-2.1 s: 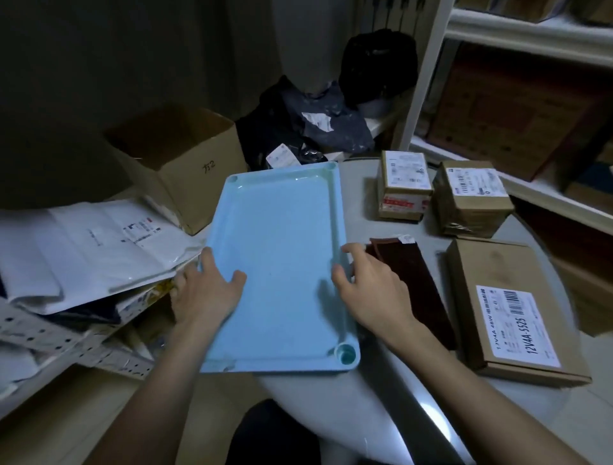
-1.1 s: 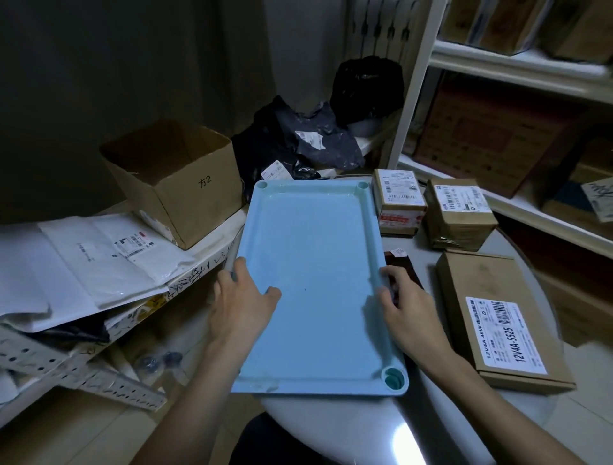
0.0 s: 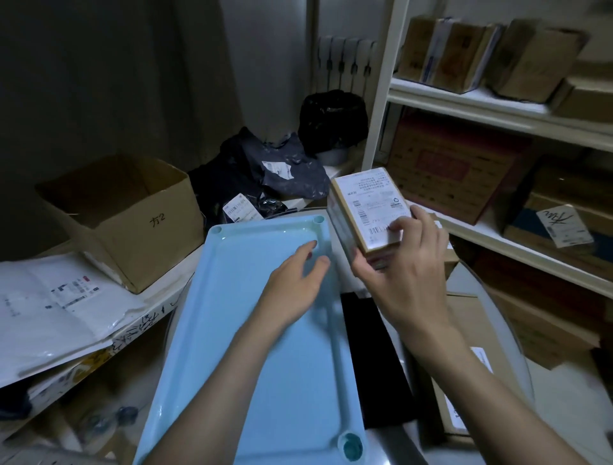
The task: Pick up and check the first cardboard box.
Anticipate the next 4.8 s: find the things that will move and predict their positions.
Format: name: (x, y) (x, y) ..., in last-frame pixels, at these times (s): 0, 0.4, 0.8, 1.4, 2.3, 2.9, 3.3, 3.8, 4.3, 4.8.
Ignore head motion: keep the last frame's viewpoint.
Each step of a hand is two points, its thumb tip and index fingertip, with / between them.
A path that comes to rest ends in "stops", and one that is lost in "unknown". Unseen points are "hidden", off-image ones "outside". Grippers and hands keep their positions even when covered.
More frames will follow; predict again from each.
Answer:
small cardboard box with red and white tape: (374, 216) (327, 302) (309, 330) (313, 335) (324, 340) (319, 346) (319, 339) (318, 325) (299, 318) (293, 324)
left hand: (326, 255)/(319, 238) (296, 313)/(290, 272) (276, 338)/(276, 296) (280, 352)/(261, 285) (276, 362)/(260, 319) (247, 310)/(266, 323) (250, 310)/(256, 316) (277, 313)/(277, 281) (241, 298)/(260, 298) (241, 326)/(261, 299)
right hand: (359, 249)/(395, 230) (305, 382)/(353, 333) (296, 417)/(331, 368) (309, 411)/(342, 367) (386, 333)/(361, 291) (367, 316)/(329, 347) (382, 317)/(343, 318) (345, 336)/(316, 322) (368, 328)/(337, 319) (349, 345)/(350, 268)

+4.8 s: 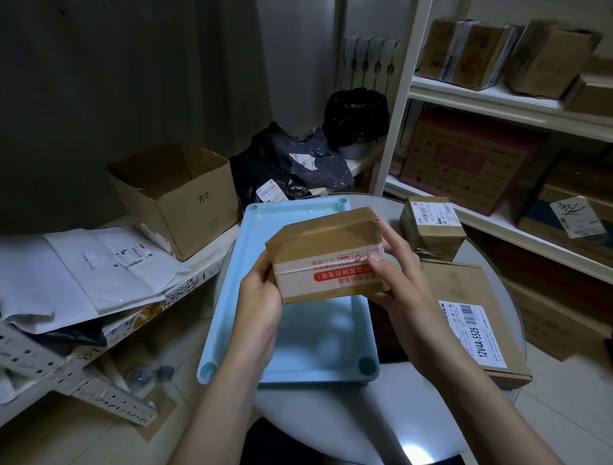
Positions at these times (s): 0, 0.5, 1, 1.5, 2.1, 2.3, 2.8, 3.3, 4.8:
small cardboard box with red and white tape: (328, 256) (337, 255) (328, 264) (318, 266) (323, 257) (322, 266) (323, 253) (337, 242) (322, 211)
left hand: (285, 264)/(302, 243) (291, 255)/(313, 257) (294, 267)/(309, 257) (300, 259)/(328, 266) (290, 267)/(300, 257) (288, 264)/(313, 263) (279, 252)/(318, 268) (288, 262)/(290, 248) (344, 212)/(322, 202)
right hand: (370, 260)/(372, 215) (339, 289)/(356, 230) (322, 305)/(357, 224) (347, 279)/(353, 242) (325, 313)/(350, 249) (341, 302)/(356, 240) (346, 273)/(355, 224) (378, 259)/(386, 217) (403, 242)/(407, 230)

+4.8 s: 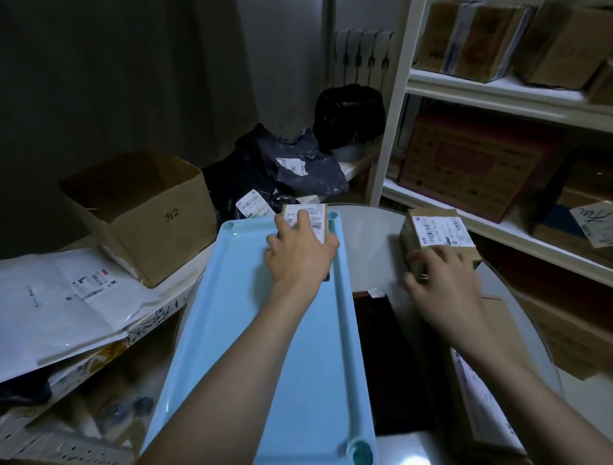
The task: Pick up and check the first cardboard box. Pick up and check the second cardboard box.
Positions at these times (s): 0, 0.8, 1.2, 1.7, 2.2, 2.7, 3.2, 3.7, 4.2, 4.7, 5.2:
small cardboard box with brown tape: (441, 244) (377, 268) (342, 344) (332, 366) (334, 376) (360, 375) (369, 334) (361, 334) (378, 328) (364, 344) (348, 343)
left hand: (332, 234)/(305, 221) (349, 294)/(314, 239) (314, 378)/(268, 298) (271, 342)/(266, 325) (277, 389)/(256, 377) (291, 403)/(280, 376) (309, 344)/(301, 298) (296, 336)/(294, 301) (293, 374)/(301, 304) (295, 366)/(294, 318) (274, 331)/(287, 320)
right hand: (405, 272)/(410, 255) (370, 343)/(429, 256) (340, 439)/(379, 336) (374, 411)/(415, 333) (416, 386)/(403, 318) (446, 354)/(417, 322) (437, 325)/(398, 319) (435, 338)/(399, 321) (463, 326)/(425, 294) (438, 329)/(405, 318) (424, 371)/(426, 341)

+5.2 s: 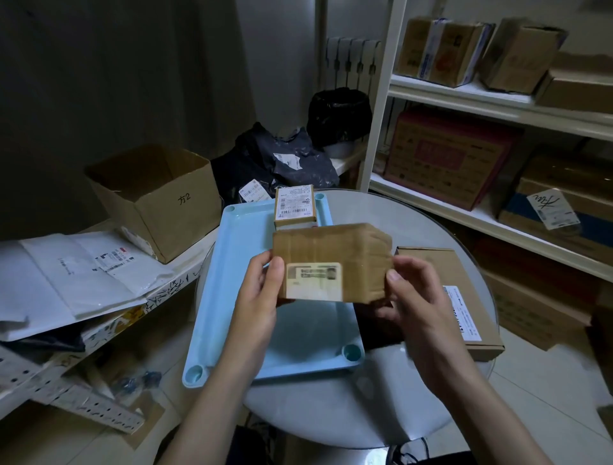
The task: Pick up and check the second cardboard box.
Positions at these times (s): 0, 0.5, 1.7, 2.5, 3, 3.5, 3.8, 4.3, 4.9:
small cardboard box with brown tape: (332, 264) (327, 269) (320, 285) (332, 283) (330, 289) (342, 285) (344, 294) (354, 288) (298, 259)
left hand: (281, 259)/(289, 257) (297, 266)/(303, 254) (270, 261)/(302, 266) (280, 259)/(299, 288) (282, 261)/(295, 286) (319, 268)/(309, 245) (323, 277)/(310, 243) (384, 335)/(347, 258) (284, 293)/(275, 251)
right hand: (382, 276)/(386, 263) (355, 307)/(364, 272) (351, 307)/(368, 248) (353, 283)/(367, 265) (358, 281)/(368, 273) (352, 318)/(341, 283) (367, 333)/(347, 287) (370, 277)/(340, 266) (327, 253)/(320, 235)

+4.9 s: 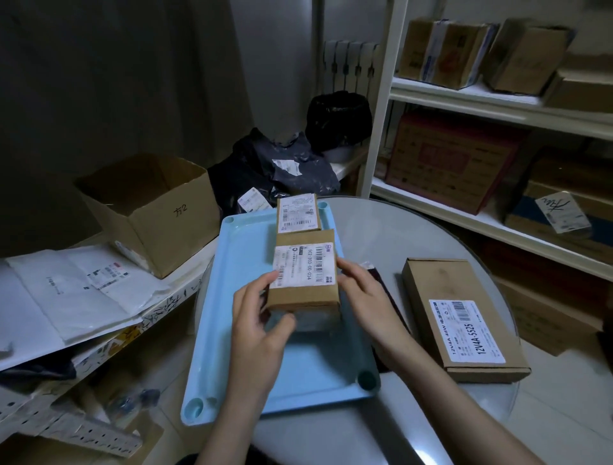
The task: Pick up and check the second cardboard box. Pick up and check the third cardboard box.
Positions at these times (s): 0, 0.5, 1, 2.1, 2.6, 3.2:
flat cardboard box labeled 12V4A-5525: (463, 317) (463, 317) (462, 313) (367, 285) (400, 332) (365, 305)
left hand: (292, 317)/(280, 271) (295, 305)/(285, 262) (463, 314)/(441, 282) (339, 313)/(318, 279) (342, 319)/(331, 289) (316, 306)/(315, 277)
right hand: (336, 271)/(328, 250) (342, 282)/(336, 269) (476, 311)/(499, 301) (396, 299)/(414, 262) (472, 279)/(431, 265) (410, 316)/(406, 262)

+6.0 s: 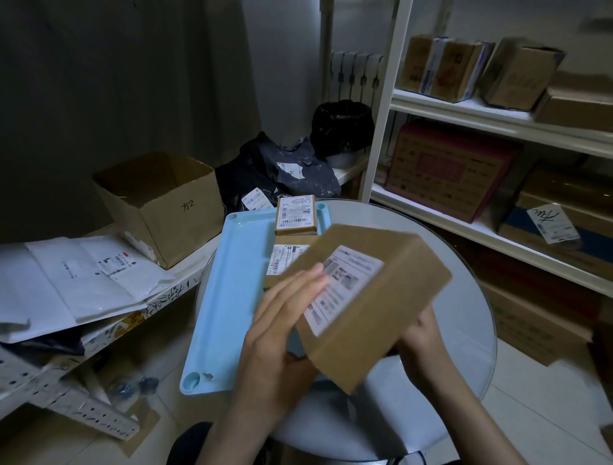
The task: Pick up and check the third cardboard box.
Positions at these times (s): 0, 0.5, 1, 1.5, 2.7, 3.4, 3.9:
flat cardboard box labeled 12V4A-5525: (359, 297) (334, 271) (330, 263) (328, 291) (339, 258) (338, 264) (298, 249)
left hand: (339, 335)/(327, 270) (284, 295)/(297, 245) (276, 279)/(289, 263) (245, 273)/(290, 279) (327, 303)/(309, 257) (325, 326)/(294, 266) (278, 278)/(260, 243)
right hand: (379, 299)/(373, 263) (372, 320)/(376, 267) (365, 332)/(378, 262) (374, 289)/(369, 269) (384, 277)/(343, 255) (379, 273)/(370, 266) (336, 268)/(331, 244)

